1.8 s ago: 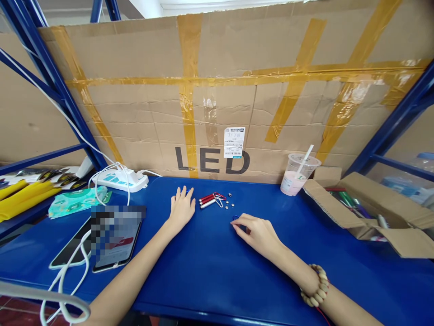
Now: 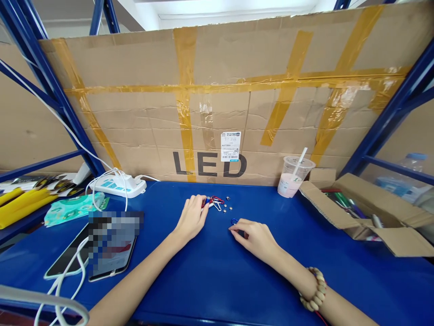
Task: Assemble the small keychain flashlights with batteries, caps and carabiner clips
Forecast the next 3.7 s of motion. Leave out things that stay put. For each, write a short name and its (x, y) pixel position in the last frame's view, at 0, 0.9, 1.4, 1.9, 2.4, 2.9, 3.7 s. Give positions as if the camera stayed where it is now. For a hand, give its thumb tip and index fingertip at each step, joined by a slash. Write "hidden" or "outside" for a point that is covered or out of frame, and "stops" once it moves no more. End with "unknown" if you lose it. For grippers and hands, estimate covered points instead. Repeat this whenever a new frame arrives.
blue flashlight body: (204, 203) (218, 215) (221, 219) (223, 220) (223, 222) (224, 223) (225, 226)
silver button battery: (224, 210) (224, 210) (226, 220) (227, 219) (228, 220) (229, 221) hidden
left hand: (207, 203)/(207, 202) (221, 218)/(226, 211) (223, 221)/(227, 226) (225, 222)/(228, 221) (227, 225)/(227, 223) (228, 227)/(228, 224) (229, 230)/(228, 227)
right hand: (235, 229)/(229, 232) (235, 229)/(229, 232) (236, 226)/(231, 226) (234, 229)/(231, 229) (234, 230)/(232, 231) (235, 225)/(230, 223) (232, 230)/(229, 229)

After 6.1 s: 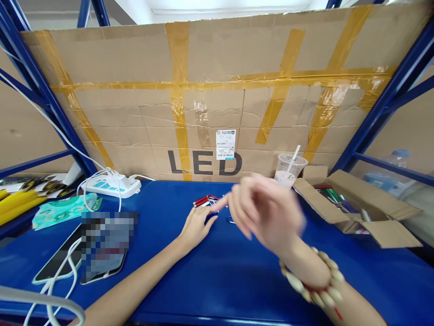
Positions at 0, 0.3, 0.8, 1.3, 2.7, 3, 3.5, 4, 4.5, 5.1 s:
right hand: (252, 167)/(247, 219) (223, 202)/(221, 198) (225, 209)/(225, 209) (226, 209)/(227, 209) (220, 211)/(217, 209) (220, 214)/(215, 213) (222, 214)/(221, 217) (227, 207)/(223, 203) (224, 211)/(220, 205) (225, 210)/(225, 211)

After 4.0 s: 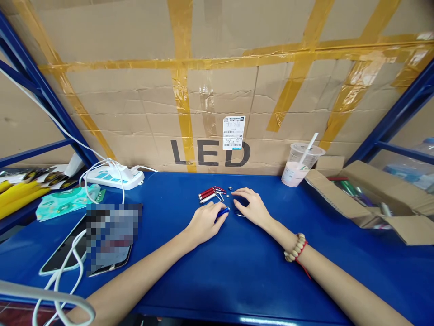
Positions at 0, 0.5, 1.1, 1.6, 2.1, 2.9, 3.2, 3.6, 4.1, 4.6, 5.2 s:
blue flashlight body: (222, 213) (222, 213) (223, 215) (223, 214) (222, 213) (220, 209) (220, 206) (220, 207) (219, 209) (219, 209) (216, 201)
silver button battery: (228, 196) (228, 198) (231, 204) (231, 203) (231, 204) (225, 203) (227, 199) (226, 202) (225, 204) hidden hidden
left hand: (226, 213)/(225, 211) (226, 213)/(226, 211) (226, 216)/(226, 213) (227, 215)/(226, 213) (227, 214)/(226, 212) (224, 209)/(224, 207) (223, 207)/(223, 204) (223, 208)/(224, 204) (222, 210)/(223, 205) (223, 210)/(224, 207) (217, 201)/(220, 203)
right hand: (235, 200)/(230, 195) (231, 204)/(227, 198) (232, 203)/(232, 204) (231, 203)/(231, 203) (232, 204)/(231, 204) (229, 205)/(226, 205) (232, 201)/(229, 201) (231, 205)/(227, 203) (229, 210)/(225, 206) (228, 209)/(228, 208) (232, 206)/(242, 198)

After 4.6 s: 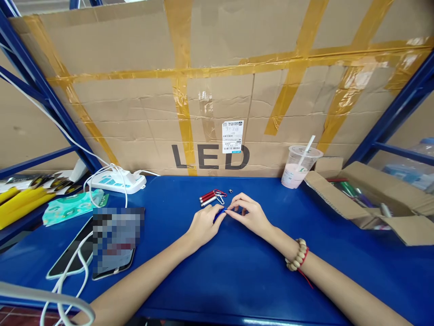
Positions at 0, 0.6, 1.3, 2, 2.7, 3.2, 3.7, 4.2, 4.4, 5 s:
small flashlight end cap: (230, 191) (230, 191) (230, 191) (237, 203) (227, 204) (229, 210) (229, 210) (229, 213) (227, 215) (229, 210)
left hand: (224, 213)/(225, 210) (217, 204)/(220, 206) (222, 209)/(222, 207) (223, 209)/(224, 207) (225, 213)/(227, 210) (226, 214)/(229, 210) (227, 215)/(229, 211) (228, 218)/(228, 213) (228, 218)/(228, 214) (226, 215)/(227, 212)
right hand: (228, 212)/(229, 210) (232, 209)/(242, 201) (232, 197)/(232, 186) (238, 203)/(238, 201) (230, 205)/(228, 203) (236, 203)/(232, 201) (234, 210)/(225, 204) (231, 214)/(223, 209) (231, 216)/(223, 209) (235, 207)/(233, 201)

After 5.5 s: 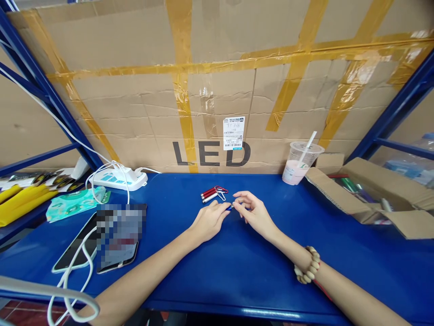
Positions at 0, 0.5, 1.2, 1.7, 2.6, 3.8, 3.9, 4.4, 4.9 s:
small flashlight end cap: (232, 206) (232, 209) (233, 209) (235, 210) (235, 211) (236, 213) (237, 213) (234, 210) (224, 201)
left hand: (228, 210)/(231, 207) (228, 214)/(232, 212) (230, 215)/(232, 214) (232, 216)/(233, 213) (233, 217)/(233, 213) (233, 217)/(234, 215) (233, 217)/(234, 215) (230, 214)/(231, 210) (223, 205)/(223, 202)
right hand: (233, 203)/(233, 196) (233, 207)/(232, 200) (233, 205)/(231, 200) (238, 210)/(229, 203) (238, 214)/(233, 213) (237, 215)/(232, 215) (235, 216)/(230, 214) (233, 214)/(228, 210) (235, 208)/(230, 200)

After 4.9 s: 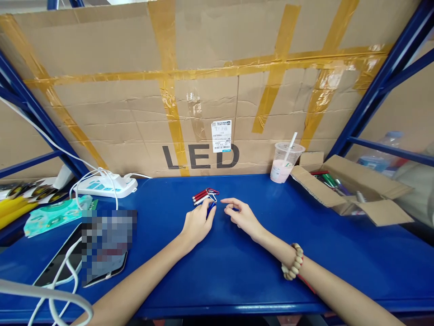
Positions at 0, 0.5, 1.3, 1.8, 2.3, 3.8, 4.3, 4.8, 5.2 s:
blue flashlight body: (211, 207) (214, 208) (214, 208) (215, 210) stops
small flashlight end cap: (214, 203) (218, 206) (217, 205) (218, 207) (221, 209) (222, 211) (223, 212) (221, 210) (221, 208)
left hand: (214, 207)/(214, 204) (216, 209)/(218, 206) (216, 210)/(217, 205) (217, 211)/(218, 207) (219, 212)/(219, 209) stops
right hand: (225, 209)/(220, 202) (223, 206)/(220, 201) (225, 202)/(225, 196) (227, 206)/(226, 205) (226, 214)/(224, 207) (227, 215)/(222, 212) (225, 216)/(221, 214) (224, 215)/(221, 214) (227, 209)/(222, 206)

